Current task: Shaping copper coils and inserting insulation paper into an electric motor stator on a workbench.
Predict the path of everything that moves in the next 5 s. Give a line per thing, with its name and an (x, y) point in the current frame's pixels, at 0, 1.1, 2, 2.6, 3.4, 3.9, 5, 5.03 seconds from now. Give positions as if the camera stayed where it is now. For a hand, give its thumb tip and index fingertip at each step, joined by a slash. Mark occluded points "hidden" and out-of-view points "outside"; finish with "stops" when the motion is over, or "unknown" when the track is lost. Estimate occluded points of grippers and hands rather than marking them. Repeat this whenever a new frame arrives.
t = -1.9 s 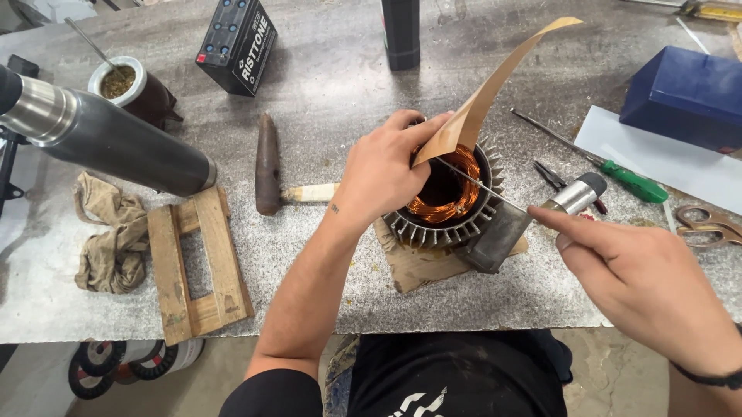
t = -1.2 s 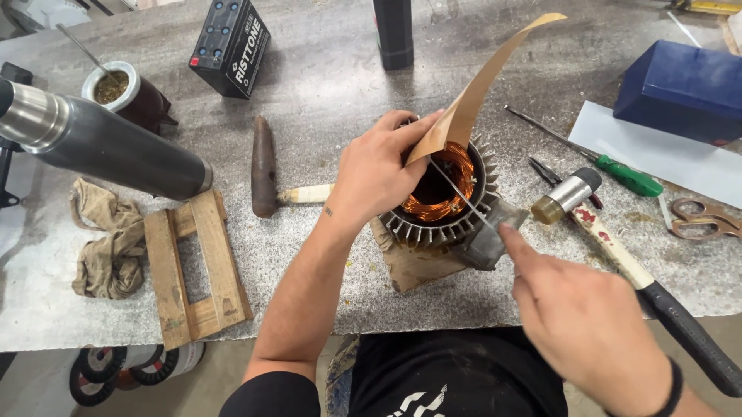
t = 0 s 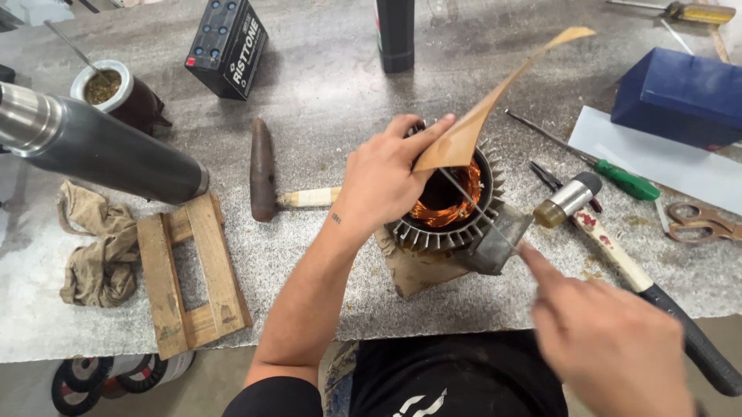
brown insulation paper sheet: (481, 114) (491, 121) (483, 117) (498, 94) (516, 103) (517, 82) (497, 121) (498, 122)
thin metal wire tool with loop handle: (481, 211) (548, 158) stops
left hand: (435, 155)/(452, 115) (414, 163)/(450, 112) (428, 161)/(447, 123) (434, 143)/(442, 127) (443, 140)/(454, 126) (435, 143)/(430, 151) (426, 142)/(436, 150) (426, 142)/(435, 151)
right hand: (542, 294)/(524, 247) (468, 168)/(467, 157) (463, 164)/(485, 170) (461, 136)/(475, 135) (474, 143)/(471, 122) (465, 130)/(459, 124) (523, 133)/(530, 127) (521, 132)/(527, 129)

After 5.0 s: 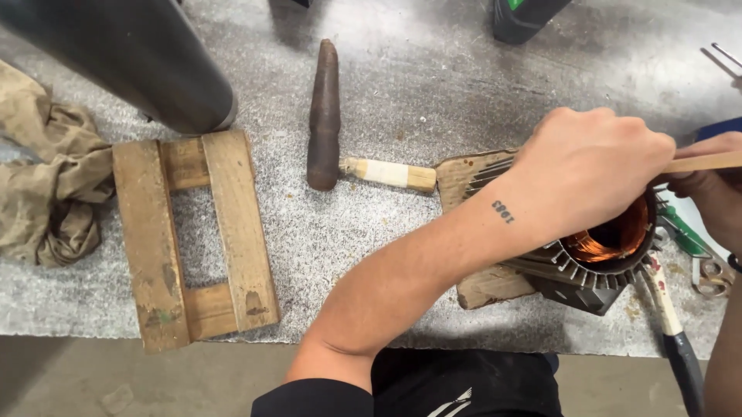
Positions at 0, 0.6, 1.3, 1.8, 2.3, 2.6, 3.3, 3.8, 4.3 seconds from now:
brown insulation paper sheet: (704, 161) (698, 154) outside outside outside (643, 6) (564, 88) (581, 86) (581, 86)
left hand: (622, 161)/(624, 174) (636, 160)/(629, 165) (741, 121)/(691, 124) (648, 124)/(687, 78) (669, 118)/(690, 91) (656, 62)/(644, 82) (549, 87)/(538, 64) (723, 180)/(684, 153) outside/(674, 144)
right hand: (680, 169)/(663, 162) (687, 153)/(682, 158) (623, 201)/(651, 181) (616, 195)/(646, 206) (632, 193)/(660, 218) (702, 178)/(700, 167) (693, 224)/(678, 218) (696, 148)/(680, 146) outside

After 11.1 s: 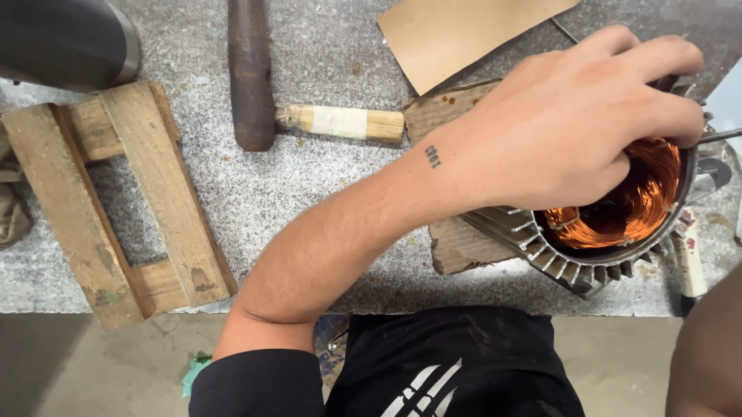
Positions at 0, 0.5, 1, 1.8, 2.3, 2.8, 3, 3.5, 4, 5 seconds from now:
brown insulation paper sheet: (464, 32) (464, 32) (464, 32) (464, 32) (464, 32) (464, 32) (464, 32) (485, 10) (650, 67) (719, 150)
left hand: (605, 136)/(666, 147) (619, 154)/(687, 129) (686, 114)/(714, 126) (666, 124)/(711, 125) (652, 133)/(728, 120) (660, 114)/(723, 105) (619, 19)/(638, 12) outside outside outside

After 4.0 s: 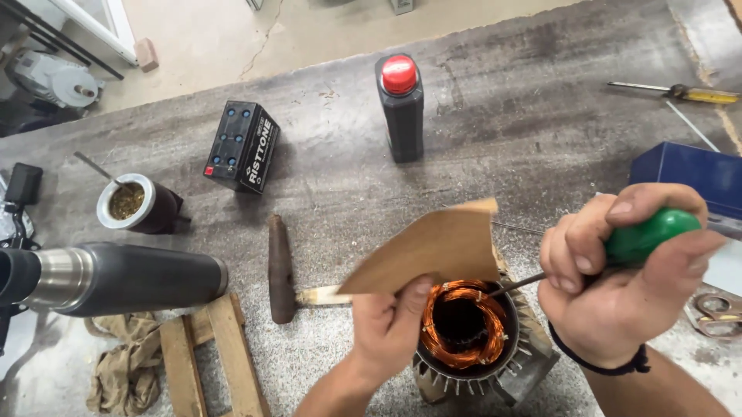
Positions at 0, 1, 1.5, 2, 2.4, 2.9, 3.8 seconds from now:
brown insulation paper sheet: (431, 249) (513, 278) (522, 262) (525, 298) (520, 303) (513, 302) (520, 239)
green-handled screwdriver: (603, 255) (641, 257) (612, 276) (604, 278) (594, 268) (664, 163) (527, 220)
left hand: (423, 280)/(435, 260) (468, 292)/(482, 271) (458, 284)/(488, 266) (436, 300)/(494, 276) (448, 289)/(489, 278) (436, 292)/(485, 278) (448, 283)/(450, 275)
right hand: (707, 238)/(624, 216) (726, 247)/(632, 221) outside/(662, 223) outside/(657, 221) outside/(664, 212) (730, 165)/(718, 150) (495, 288)/(489, 275)

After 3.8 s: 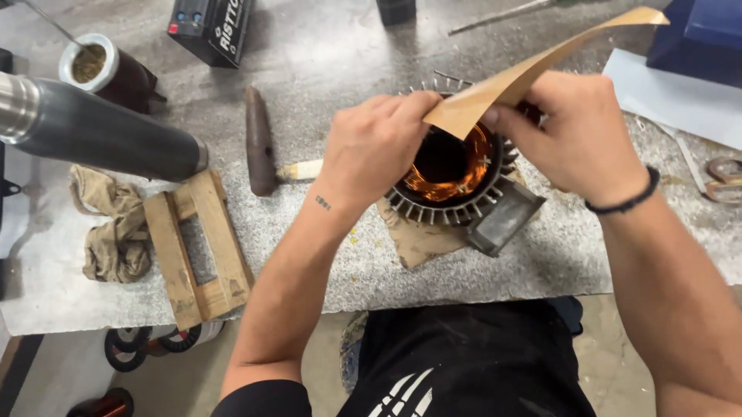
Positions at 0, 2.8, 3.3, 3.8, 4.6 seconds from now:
brown insulation paper sheet: (522, 75) (473, 92) (425, 104) (470, 92) (498, 81)
left hand: (432, 109)/(436, 103) (441, 106)/(442, 94) (430, 110)/(420, 89) (442, 108)/(447, 105) (442, 109)/(443, 103)

